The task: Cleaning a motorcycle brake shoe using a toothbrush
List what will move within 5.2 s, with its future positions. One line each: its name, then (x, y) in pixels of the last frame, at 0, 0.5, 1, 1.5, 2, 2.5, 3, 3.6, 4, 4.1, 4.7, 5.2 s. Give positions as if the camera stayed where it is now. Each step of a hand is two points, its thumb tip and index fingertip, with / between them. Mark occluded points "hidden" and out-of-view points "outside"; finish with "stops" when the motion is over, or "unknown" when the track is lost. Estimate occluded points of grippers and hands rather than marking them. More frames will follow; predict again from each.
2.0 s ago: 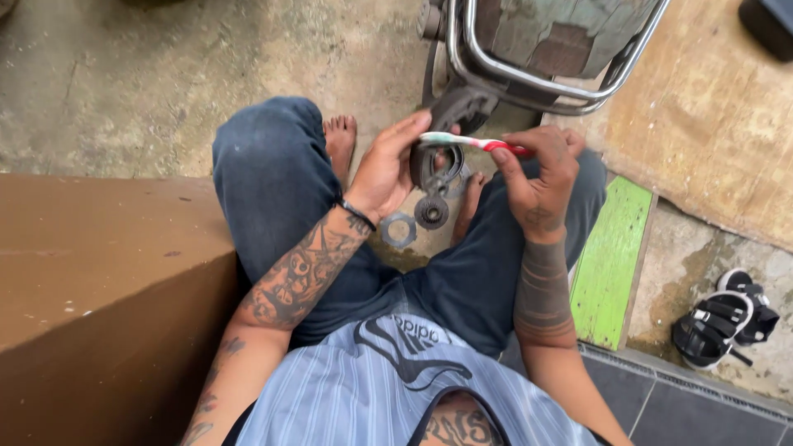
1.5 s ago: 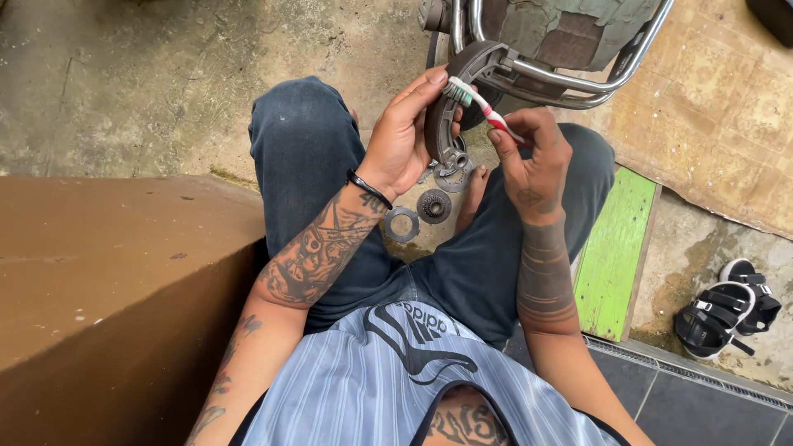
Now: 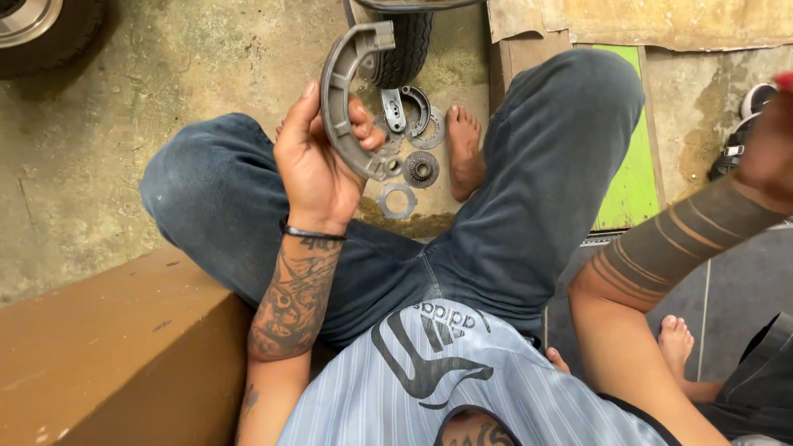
curved grey metal brake shoe: (335, 99) (349, 93) (382, 91) (378, 92) (375, 94) (370, 97) (369, 94) (366, 95) (367, 95) (365, 96) (355, 97) (352, 73)
red and white toothbrush: (784, 82) (420, 94) (445, 94) (461, 43) (428, 81) (437, 53) (427, 63) (442, 48) (430, 53) (412, 86) (424, 61) (413, 66)
left hand: (316, 89)/(346, 95) (331, 85)/(364, 81) (362, 88)/(391, 83) (363, 85)/(383, 87) (359, 78)/(380, 91) (354, 81)/(372, 83) (349, 77)/(374, 88) (346, 77)/(372, 89) (349, 77)/(372, 88) (346, 78)/(370, 87) (337, 75)/(361, 86) (328, 53)/(359, 50)
right hand: outside/(765, 73) (457, 97)/(444, 76) (458, 91)/(456, 86) (466, 55)/(472, 48) (443, 78)/(452, 70) (451, 59)/(461, 56) (433, 70)/(442, 45) (445, 59)/(444, 38) (434, 65)/(432, 44) (423, 84)/(421, 64) (429, 69)/(428, 50) (423, 67)/(416, 48)

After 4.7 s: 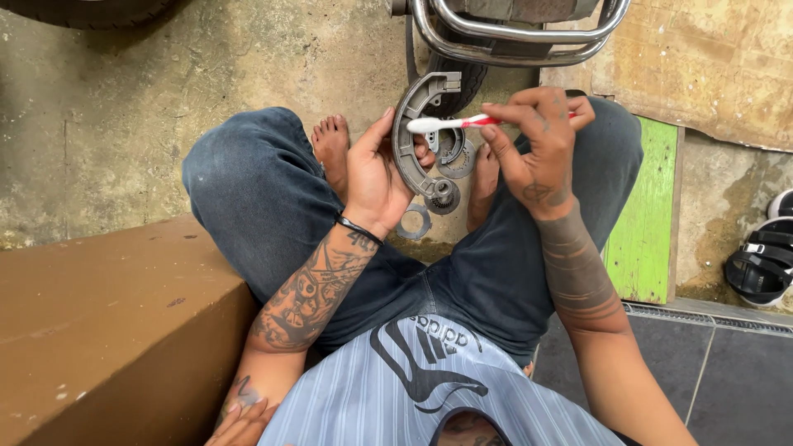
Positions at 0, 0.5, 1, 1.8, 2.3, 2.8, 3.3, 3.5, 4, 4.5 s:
curved grey metal brake shoe: (403, 134) (406, 114) (398, 58) (403, 198) (385, 200) (416, 136) (437, 141) (432, 137) (429, 153) (432, 142)
red and white toothbrush: (476, 120) (465, 124) (459, 156) (452, 201) (451, 188) (502, 119) (471, 147) (472, 158) (487, 157) (513, 131)
left hand: (391, 110)/(411, 125) (390, 93)/(418, 95) (385, 20)/(408, 33) (391, 195)/(407, 183) (372, 194)/(387, 181) (399, 129)/(415, 118) (423, 129)/(447, 109) (418, 125)/(440, 105) (417, 132)/(443, 114) (421, 119)/(447, 103)

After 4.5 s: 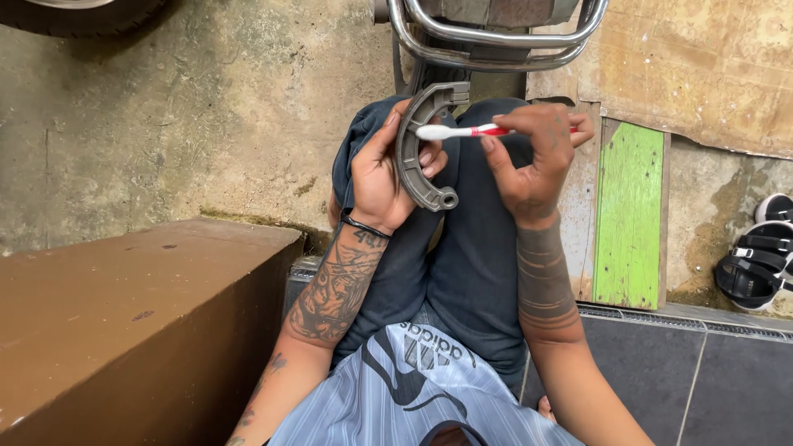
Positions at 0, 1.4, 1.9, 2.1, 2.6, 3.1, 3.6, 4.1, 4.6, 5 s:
red and white toothbrush: (486, 129) (477, 149) (465, 161) (493, 136) (497, 125) (473, 143) (473, 146) (640, 101) (494, 110) (516, 105)
right hand: (476, 141)/(487, 126) (476, 155)/(488, 139) (468, 159)/(481, 142) (487, 145)/(499, 131) (487, 136)/(498, 123) (472, 147)/(483, 131) (474, 145)/(487, 129) (606, 116)/(644, 89) (497, 133)/(508, 109) (521, 129)/(523, 98)

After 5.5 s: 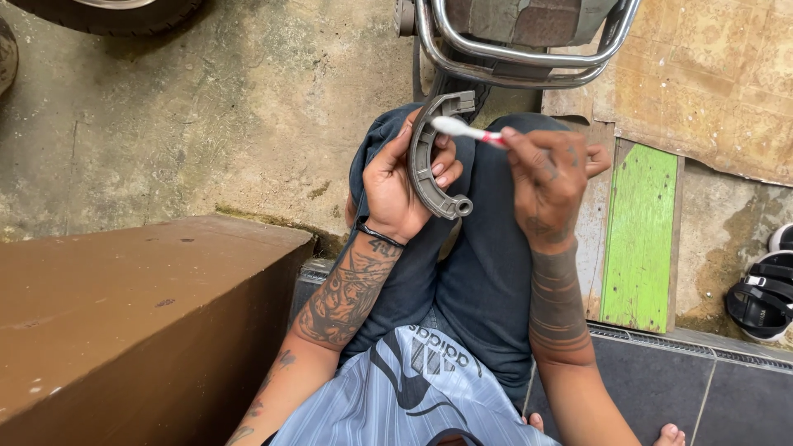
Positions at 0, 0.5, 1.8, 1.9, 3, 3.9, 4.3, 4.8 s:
red and white toothbrush: (494, 139) (494, 147) (510, 136) (511, 138) (509, 142) (499, 147) (471, 171) (497, 149)
left hand: (408, 131)/(432, 112) (411, 133)/(433, 115) (411, 131)/(435, 119) (412, 131)/(436, 120) (405, 133)/(430, 126) (409, 134)/(432, 126) (404, 133)/(429, 123) (407, 135)/(426, 127)
right hand: (510, 146)/(505, 128) (514, 149)/(511, 134) (518, 148)/(520, 136) (517, 148)/(519, 137) (513, 152)/(515, 145) (506, 155)/(507, 149) (492, 164)/(493, 162) (510, 154)/(513, 143)

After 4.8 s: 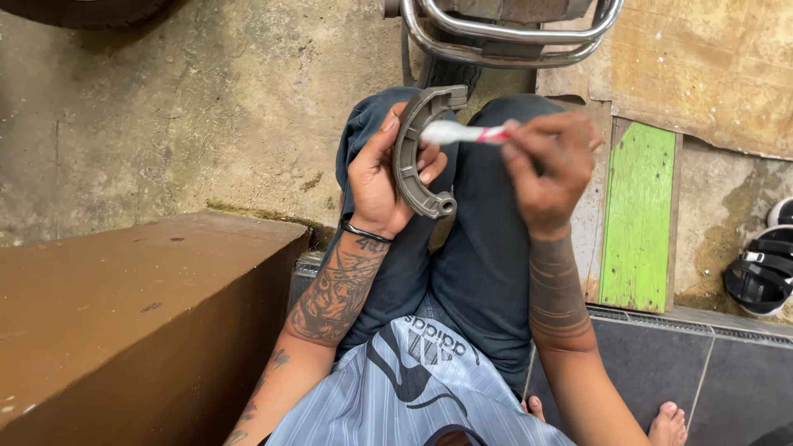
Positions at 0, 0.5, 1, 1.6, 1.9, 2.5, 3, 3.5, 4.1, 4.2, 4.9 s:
curved grey metal brake shoe: (405, 146) (403, 144) (403, 145) (405, 149) (406, 150) (405, 153) (404, 152) (403, 152) (383, 143) (381, 144) (398, 146)
red and white toothbrush: (491, 134) (503, 117) (481, 132) (506, 122) (509, 125) (487, 140) (496, 130) (482, 142) (470, 176) (473, 173) (469, 160)
left hand: (395, 121)/(415, 113) (393, 120)/(414, 109) (394, 120)/(415, 111) (398, 120)/(423, 114) (400, 120)/(423, 116) (398, 121)/(418, 118) (398, 122)/(420, 118) (396, 120)/(419, 118) (371, 115)/(383, 125) (368, 115)/(382, 121) (391, 118)/(415, 113)
right hand: (504, 139)/(507, 126) (504, 131)/(506, 119) (494, 136)/(494, 128) (508, 135)/(511, 124) (509, 138)/(515, 127) (499, 142)/(504, 131) (499, 141)/(501, 132) (484, 154)/(488, 146) (480, 171)/(481, 165) (484, 169)/(485, 163) (476, 163)/(479, 154)

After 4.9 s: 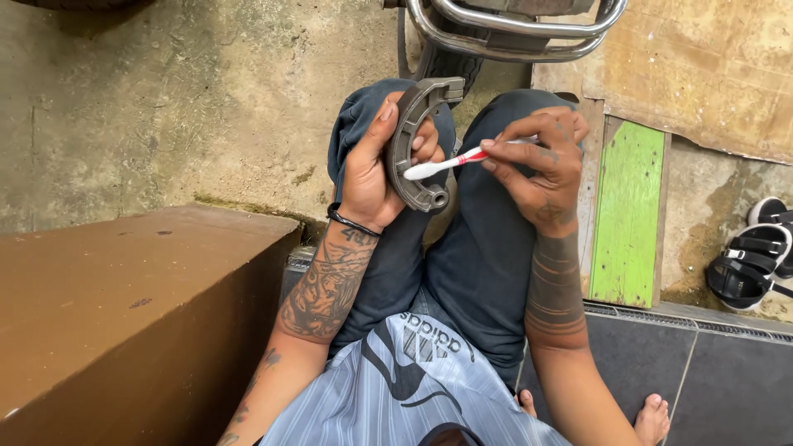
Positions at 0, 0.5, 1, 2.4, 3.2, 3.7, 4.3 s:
red and white toothbrush: (471, 155) (482, 139) (515, 135) (491, 129) (477, 145) (481, 140) (474, 150)
left hand: (393, 110)/(417, 106) (405, 111)/(432, 111) (400, 108)/(433, 109) (402, 108)/(435, 99) (402, 112)/(436, 95) (400, 112)/(433, 95) (403, 113)/(436, 103)
right hand: (478, 158)/(482, 150) (486, 146)/(495, 134) (519, 136)/(532, 122) (498, 134)/(506, 124) (495, 139)/(501, 129) (497, 135)/(504, 125) (493, 144)/(502, 136)

